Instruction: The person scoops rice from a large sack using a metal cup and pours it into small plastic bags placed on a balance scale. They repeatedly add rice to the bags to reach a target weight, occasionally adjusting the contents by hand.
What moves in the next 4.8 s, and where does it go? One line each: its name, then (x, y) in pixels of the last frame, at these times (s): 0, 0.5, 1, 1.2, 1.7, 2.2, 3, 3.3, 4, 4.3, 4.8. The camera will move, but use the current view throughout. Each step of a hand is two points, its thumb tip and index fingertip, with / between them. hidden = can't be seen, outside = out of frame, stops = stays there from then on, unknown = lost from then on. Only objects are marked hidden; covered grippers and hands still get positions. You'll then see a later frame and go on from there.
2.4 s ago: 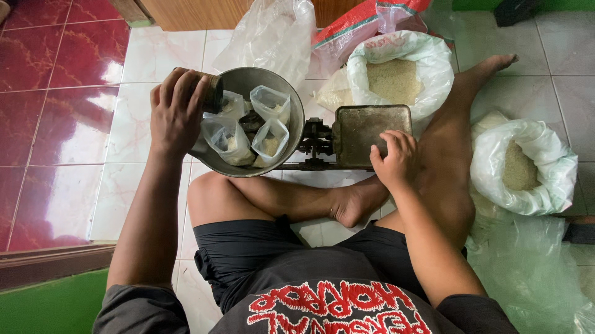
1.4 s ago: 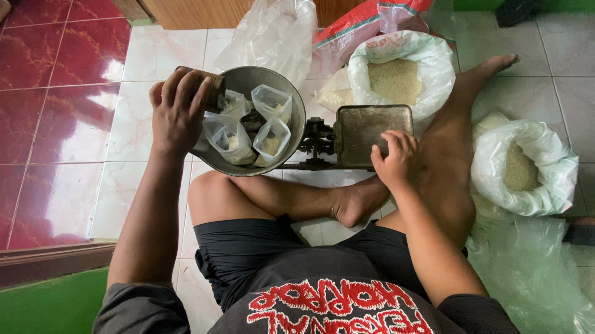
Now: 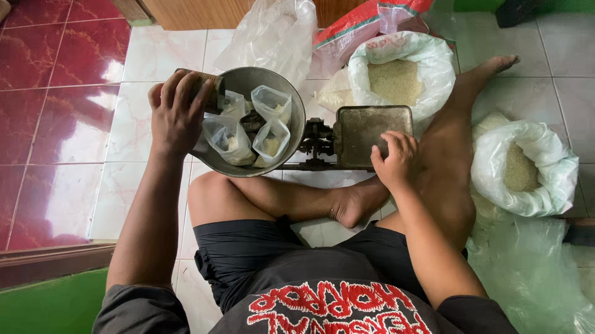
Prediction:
small metal cup: (202, 91) (202, 90) (187, 77) (215, 57) (260, 75) (264, 85) (262, 78) (318, 156) (418, 75) (399, 88) (387, 88)
left hand: (202, 95)/(211, 81) (200, 94)/(209, 79) (205, 81)/(165, 57) (210, 73)/(196, 35) (253, 69)/(264, 60) (260, 87)/(278, 75) (256, 79)/(273, 62) (318, 180)/(314, 126) (301, 212)/(296, 189) (305, 212)/(300, 190) (308, 209)/(302, 187)
right hand: (374, 147)/(382, 137) (374, 147)/(382, 137) (377, 146)/(382, 137) (378, 146)/(382, 137) (376, 146)/(382, 136) (377, 147)/(382, 136) (377, 147)/(382, 136) (374, 150)/(381, 141) (422, 75)/(442, 68) (391, 89)/(412, 74) (382, 90)/(399, 78)

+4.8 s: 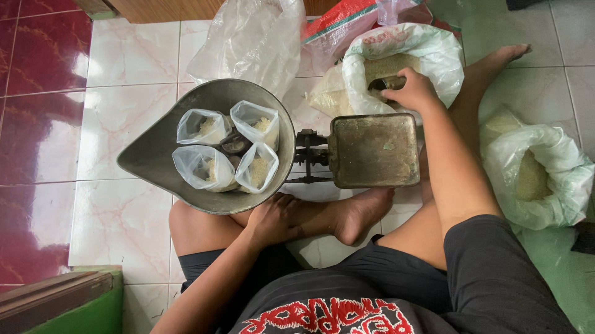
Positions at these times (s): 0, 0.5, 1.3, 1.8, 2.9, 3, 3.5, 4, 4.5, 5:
small metal cup: (387, 88) (428, 65) (394, 140) (392, 142) (317, 228) (289, 224) (131, 120) (166, 118) (170, 119) (170, 119)
left hand: (303, 231)/(296, 205) (298, 230)/(293, 206) (315, 249)/(315, 242) (318, 245)/(319, 239) (326, 251)/(299, 202) (307, 246)/(266, 195) (145, 137)/(93, 111) (170, 132)/(150, 103) (169, 137)/(170, 108) (173, 141)/(167, 107)
right hand: (381, 92)/(400, 76) (443, 57)/(447, 59) (416, 138)/(412, 132) (411, 142)/(409, 134) (344, 222)/(318, 193) (343, 225)/(321, 185) (359, 159)/(374, 143) stops

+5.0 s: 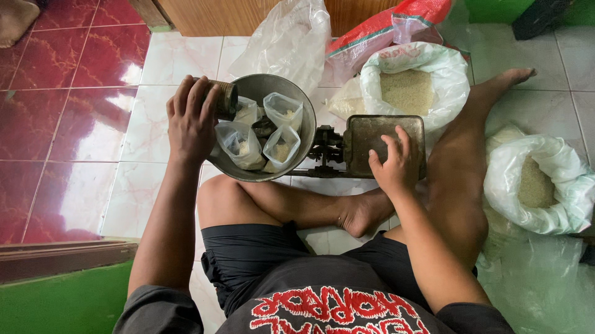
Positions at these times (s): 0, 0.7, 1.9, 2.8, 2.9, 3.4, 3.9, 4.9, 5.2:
left hand: (213, 120)/(216, 85) (210, 105)/(213, 83) (211, 105)/(214, 83) (212, 112)/(213, 82) (212, 113)/(215, 84) (212, 115)/(214, 83) (211, 121)/(214, 85) (211, 113)/(209, 82) (211, 113)/(210, 83)

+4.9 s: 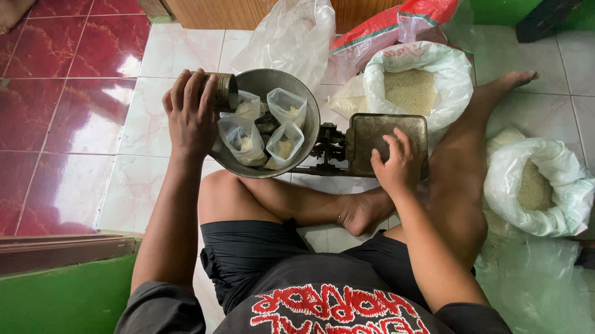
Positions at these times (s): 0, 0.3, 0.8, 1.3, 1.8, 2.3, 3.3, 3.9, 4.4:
small metal cup: (217, 92) (215, 92) (219, 91) (199, 102) (222, 124) (216, 123) (332, 198) (427, 84) (412, 90)
left hand: (213, 107)/(213, 76) (214, 107)/(214, 77) (213, 110)/(210, 74) (201, 122)/(166, 87) (219, 127)/(233, 122) (211, 136)/(217, 111) (344, 219)/(333, 179) (319, 219)/(322, 193) (323, 211)/(318, 196)
right hand: (375, 150)/(385, 139) (375, 150)/(385, 138) (374, 150)/(385, 138) (374, 151)/(384, 139) (373, 151)/(384, 138) (374, 151)/(384, 139) (346, 195)/(333, 176) (425, 83)/(444, 73) (404, 91)/(424, 76)

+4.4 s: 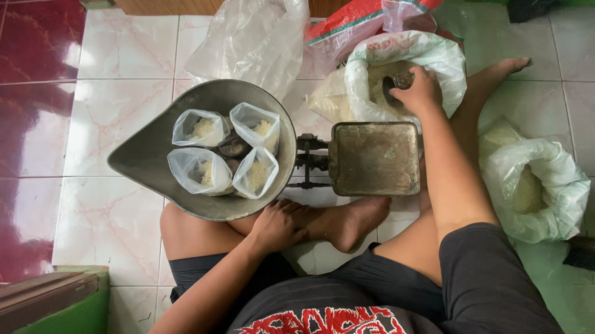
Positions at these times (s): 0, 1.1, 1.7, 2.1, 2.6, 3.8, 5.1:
small metal cup: (400, 88) (417, 77) (342, 109) (272, 89) (266, 91) (411, 82) (415, 75)
right hand: (391, 89)/(413, 72) (428, 69)/(433, 71) (358, 115)/(369, 88) (271, 110)/(287, 71) (269, 124)/(270, 82) (403, 84)/(432, 68) (427, 65)/(432, 69)

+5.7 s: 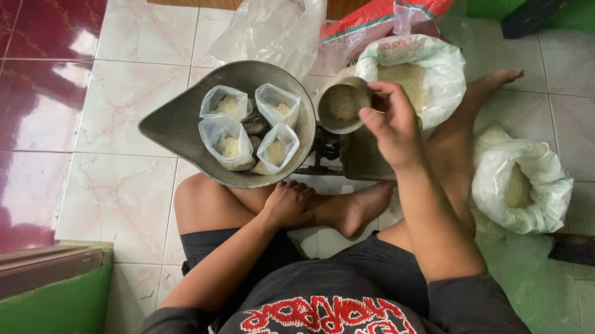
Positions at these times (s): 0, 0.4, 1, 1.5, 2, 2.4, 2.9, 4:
small metal cup: (345, 105) (295, 118) (288, 130) (309, 123) (453, 86) (405, 95) (394, 91) (340, 232)
left hand: (313, 214)/(311, 192) (314, 213)/(311, 191) (315, 212)/(310, 191) (315, 214)/(310, 191) (312, 216)/(311, 195) (312, 214)/(310, 195) (314, 215)/(309, 194) (343, 266)/(340, 201)
right hand: (364, 111)/(372, 86) (291, 144)/(313, 107) (288, 159)/(293, 127) (305, 158)/(322, 128) (452, 95)/(484, 86) (398, 97)/(418, 85) (386, 96)/(403, 81) (359, 221)/(340, 204)

